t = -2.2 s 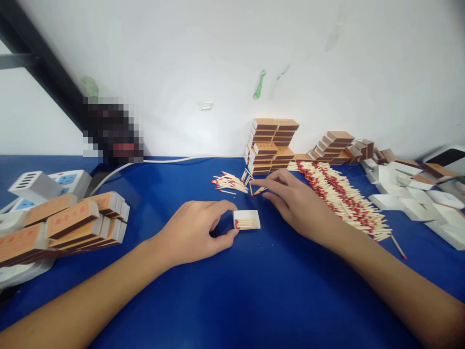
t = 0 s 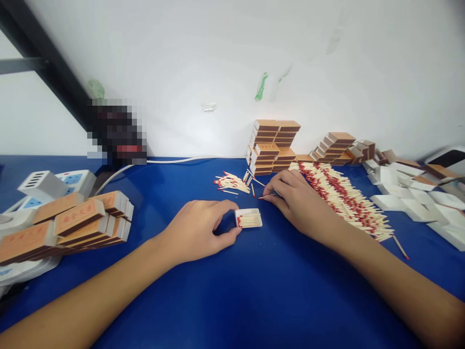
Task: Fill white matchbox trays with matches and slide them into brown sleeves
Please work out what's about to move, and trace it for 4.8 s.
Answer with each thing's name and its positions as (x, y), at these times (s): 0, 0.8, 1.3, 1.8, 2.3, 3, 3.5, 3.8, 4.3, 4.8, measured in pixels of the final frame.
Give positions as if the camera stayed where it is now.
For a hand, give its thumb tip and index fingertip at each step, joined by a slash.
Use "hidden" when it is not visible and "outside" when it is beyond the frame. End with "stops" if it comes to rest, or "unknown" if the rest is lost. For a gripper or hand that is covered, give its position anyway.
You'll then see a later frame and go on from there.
red-tipped match: (263, 198) (276, 192) (265, 199) (262, 204) (259, 202) (258, 200) (257, 201) (249, 217) (248, 218) hidden
right hand: (266, 195)/(264, 199) (273, 186)/(271, 191) (272, 190)/(270, 200) (265, 197)/(259, 201) (269, 198)/(271, 204) (267, 197)/(269, 203) (263, 200)/(267, 206) (258, 212)/(257, 217) (257, 214)/(255, 218) (268, 190)/(262, 189)

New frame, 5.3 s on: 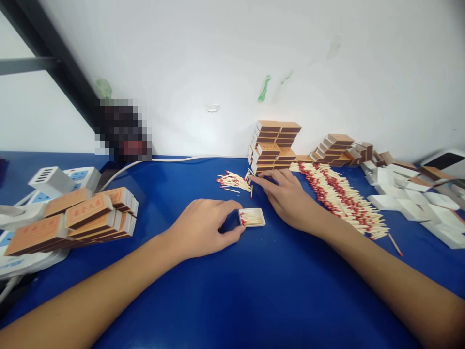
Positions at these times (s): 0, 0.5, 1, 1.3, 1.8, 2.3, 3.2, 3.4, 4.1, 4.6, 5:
red-tipped match: hidden (260, 192) (261, 191) (252, 210) hidden hidden hidden hidden hidden hidden hidden
red-tipped match: hidden (253, 198) (253, 198) (253, 198) (253, 198) (250, 198) (248, 211) (249, 211) (248, 211) (247, 212) hidden
left hand: (241, 227)/(241, 214) (241, 227)/(241, 214) (240, 226)/(241, 213) (240, 225)/(242, 214) (241, 226)/(241, 214) (241, 226)/(242, 214) (239, 223)/(238, 212) (239, 223)/(239, 213) (239, 224)/(240, 214) (240, 225)/(239, 214) (241, 231)/(239, 223)
right hand: (266, 190)/(248, 180) (267, 190)/(269, 194) (268, 191)/(271, 197) (259, 208)/(261, 215) (258, 199)/(245, 192) (256, 201)/(254, 202) (254, 210)/(258, 215) (256, 208)/(261, 208) (254, 211)/(260, 217) (255, 208)/(257, 215) (243, 201)/(248, 194)

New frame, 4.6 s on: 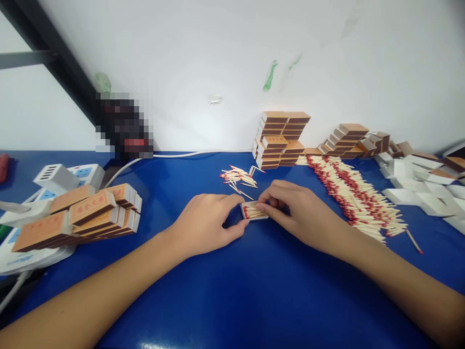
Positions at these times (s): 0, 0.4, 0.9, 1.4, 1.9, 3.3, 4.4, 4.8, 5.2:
red-tipped match: hidden (240, 192) (257, 192) hidden hidden hidden hidden hidden hidden
red-tipped match: hidden hidden hidden hidden (260, 181) (266, 182) (273, 173) (276, 178) hidden
right hand: (261, 203)/(263, 210) (248, 196)/(253, 188) (261, 192)/(265, 196) (264, 182)/(254, 181) (265, 180)/(266, 183) (274, 182)/(282, 191) (284, 175)/(267, 172) (277, 178)/(278, 182) (267, 180)/(266, 186)

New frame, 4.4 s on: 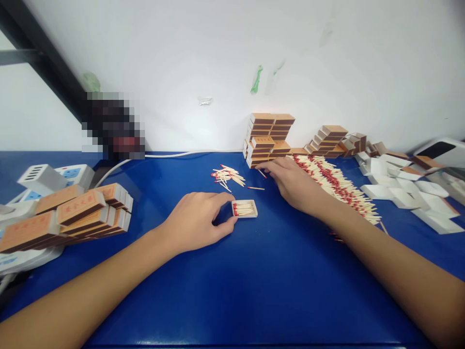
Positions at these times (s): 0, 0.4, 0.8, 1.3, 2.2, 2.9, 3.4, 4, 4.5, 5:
red-tipped match: hidden hidden hidden hidden hidden (226, 184) (248, 188) (251, 190) (243, 202) (241, 204)
right hand: (271, 174)/(257, 172) (265, 177)/(266, 181) (255, 179)/(255, 185) (256, 186)/(258, 192) (254, 190)/(256, 196) (224, 186)/(232, 186) (253, 189)/(256, 195) (256, 191)/(260, 191) (247, 200)/(249, 203) (250, 205)/(254, 211)

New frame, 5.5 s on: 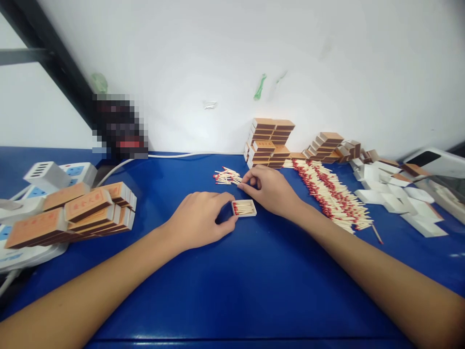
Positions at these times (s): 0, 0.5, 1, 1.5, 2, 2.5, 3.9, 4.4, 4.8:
red-tipped match: (240, 181) (250, 186) (243, 204) (244, 204) hidden hidden hidden hidden hidden
red-tipped match: hidden (246, 191) (246, 191) (246, 191) (246, 189) (247, 188) (248, 187) (249, 191) (243, 201)
right hand: (241, 185)/(245, 187) (257, 187)/(260, 193) (248, 205)/(253, 211) (251, 197)/(254, 201) (250, 191)/(253, 193) (252, 189)/(254, 191) (256, 188)/(257, 188) (255, 189)/(258, 191) (250, 196)/(250, 197)

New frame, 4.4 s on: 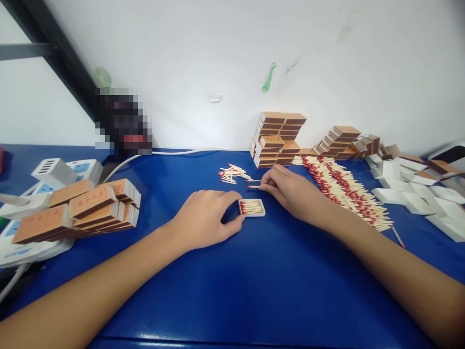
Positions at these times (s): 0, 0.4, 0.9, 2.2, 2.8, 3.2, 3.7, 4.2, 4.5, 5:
red-tipped match: (255, 187) (248, 197) hidden hidden hidden hidden hidden hidden hidden hidden
red-tipped match: hidden hidden (251, 184) (254, 187) (252, 188) (249, 201) hidden hidden hidden hidden
red-tipped match: hidden hidden hidden hidden hidden hidden hidden (226, 181) (246, 181) (246, 193)
right hand: (262, 185)/(265, 188) (256, 192)/(256, 194) (254, 181)/(258, 186) (261, 189)/(268, 191) (259, 187)/(261, 190) (257, 197)/(261, 201) (238, 184)/(232, 183) (232, 179)/(234, 182) (252, 180)/(255, 185) (244, 186)/(248, 191)

